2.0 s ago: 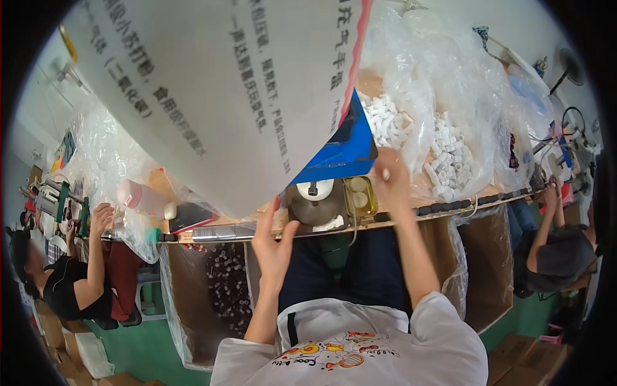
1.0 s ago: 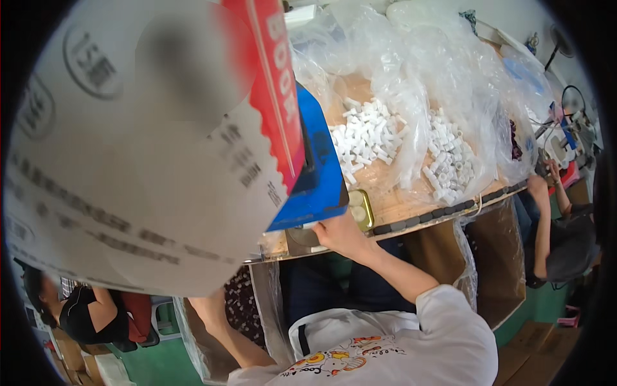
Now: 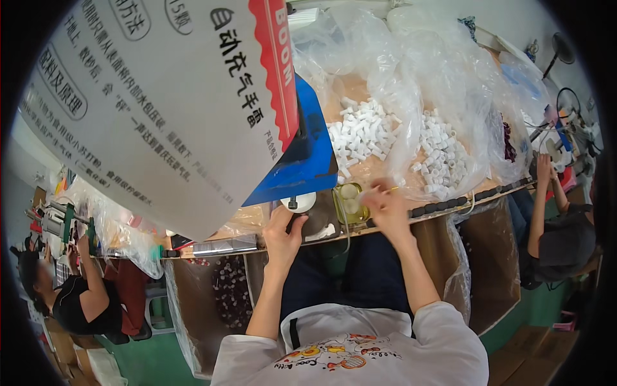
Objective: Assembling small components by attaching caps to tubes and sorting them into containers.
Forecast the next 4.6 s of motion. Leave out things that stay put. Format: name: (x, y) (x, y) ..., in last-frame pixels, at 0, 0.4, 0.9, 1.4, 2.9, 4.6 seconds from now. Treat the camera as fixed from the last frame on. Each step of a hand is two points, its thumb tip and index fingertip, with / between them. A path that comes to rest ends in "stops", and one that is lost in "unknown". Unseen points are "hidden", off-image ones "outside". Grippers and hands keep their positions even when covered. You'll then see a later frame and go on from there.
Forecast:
small white plastic cap: (364, 197) (339, 198) hidden hidden hidden hidden
left hand: (304, 218)/(299, 208) (310, 213)/(299, 212) (306, 213)/(303, 208) (306, 227)/(289, 206) (222, 214)/(214, 209) (311, 214)/(301, 206)
right hand: (370, 200)/(369, 198) (344, 200)/(344, 193) (310, 207)/(302, 201) (379, 154)/(380, 146) (303, 212)/(305, 205) (346, 188)/(343, 178)

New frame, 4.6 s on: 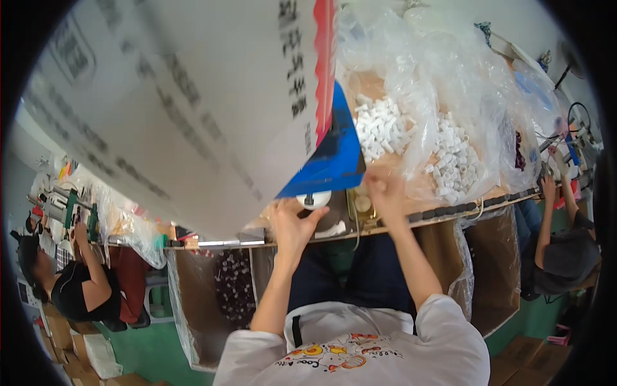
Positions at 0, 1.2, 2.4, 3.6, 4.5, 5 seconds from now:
left hand: (321, 210)/(311, 201) (228, 223)/(215, 209) (248, 200)/(237, 186) (316, 212)/(311, 199) (316, 209)/(308, 203) (319, 219)/(305, 201)
right hand: (358, 185)/(355, 175) (387, 189)/(388, 181) (319, 206)/(315, 200) (408, 177)/(407, 173) (346, 193)/(344, 184) (388, 154)/(386, 145)

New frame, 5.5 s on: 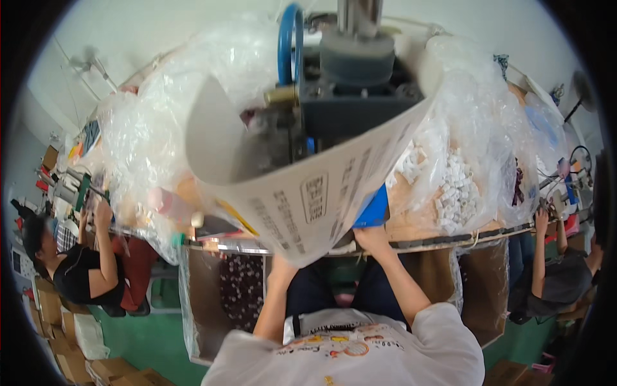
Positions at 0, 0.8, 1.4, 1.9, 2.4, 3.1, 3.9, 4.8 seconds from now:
maroon tube: hidden hidden (315, 220) (315, 223) (334, 259) (319, 256) (303, 259) (319, 228)
left hand: (309, 240)/(304, 230) (293, 234)/(288, 219) (327, 218)/(323, 208) (329, 222)/(330, 215) (334, 262)/(338, 247) (315, 264)/(317, 250) (310, 267)/(302, 249) (322, 234)/(316, 222)
right hand: (354, 219)/(355, 213) (374, 209)/(374, 205) (385, 216)/(385, 207) (372, 220)/(375, 212) (344, 260)/(345, 256) (371, 264)/(374, 256) (383, 183)/(388, 179) (364, 202)/(363, 199)

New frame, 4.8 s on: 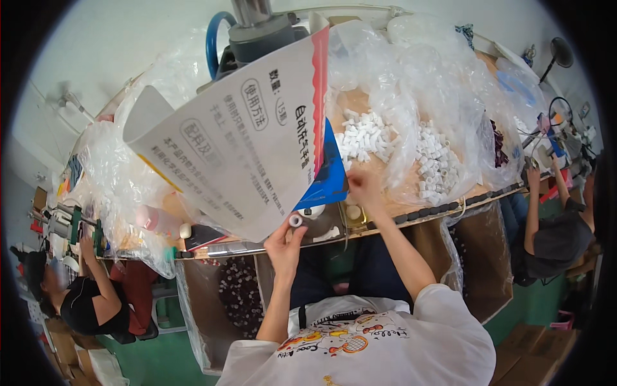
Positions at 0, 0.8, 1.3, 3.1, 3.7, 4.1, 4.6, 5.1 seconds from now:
left hand: (299, 228)/(292, 217) (313, 218)/(308, 213) (314, 220)/(306, 211) (271, 215)/(263, 205) (317, 219)/(309, 209) (314, 220)/(306, 212) (310, 221)/(304, 212) (307, 241)/(301, 228)
right hand: (336, 189)/(335, 187) (434, 307)/(435, 307) (423, 271)/(422, 266) (388, 178)/(388, 179) (393, 184)/(394, 181) (333, 202)/(332, 196) (327, 204)/(320, 197) (344, 175)/(345, 168)

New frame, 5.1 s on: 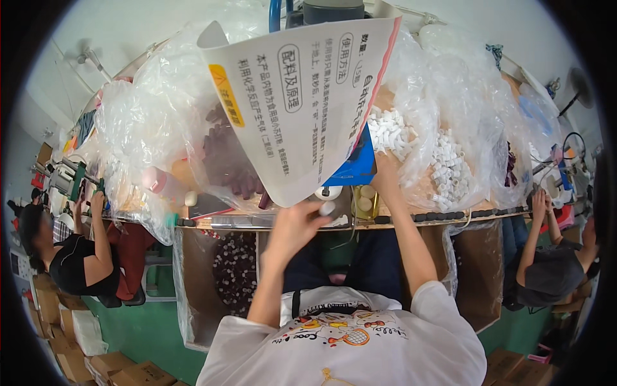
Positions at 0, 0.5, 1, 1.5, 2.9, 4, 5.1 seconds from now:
left hand: (318, 224)/(313, 210) (269, 192)/(261, 189) (324, 198)/(320, 189) (328, 200)/(322, 191) (321, 209)/(311, 188) (275, 189)/(273, 178) (305, 190)/(305, 179)
right hand: (362, 166)/(364, 159) (323, 202)/(322, 193) (432, 168)/(436, 168) (431, 180)/(434, 170) (364, 171)/(361, 167) (323, 200)/(325, 194) (320, 201)/(324, 194)

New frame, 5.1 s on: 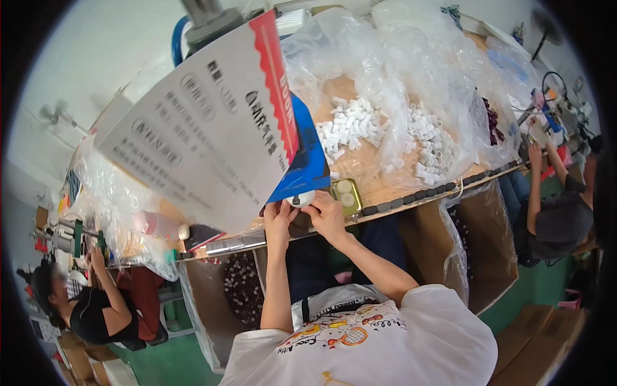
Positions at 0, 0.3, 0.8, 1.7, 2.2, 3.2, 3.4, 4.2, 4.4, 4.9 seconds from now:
maroon tube: hidden hidden hidden (293, 229) (288, 217) (292, 211) (293, 211) (294, 211) hidden hidden
left hand: (288, 200)/(286, 189) (289, 207)/(284, 197) (293, 213)/(288, 205) (298, 233)/(291, 220) (296, 221)/(288, 209) (307, 208)/(304, 201) (309, 208)/(305, 200) (306, 213)/(299, 206) (256, 244)/(250, 236) (268, 209)/(261, 201)
right hand: (304, 208)/(306, 201) (305, 208)/(306, 200) (422, 293)/(426, 285) (319, 188)/(320, 185) (309, 209)/(306, 205) (341, 194)/(339, 188) (314, 202)/(310, 195) (332, 171)/(330, 167) (316, 192)/(315, 188) (320, 196)/(320, 188)

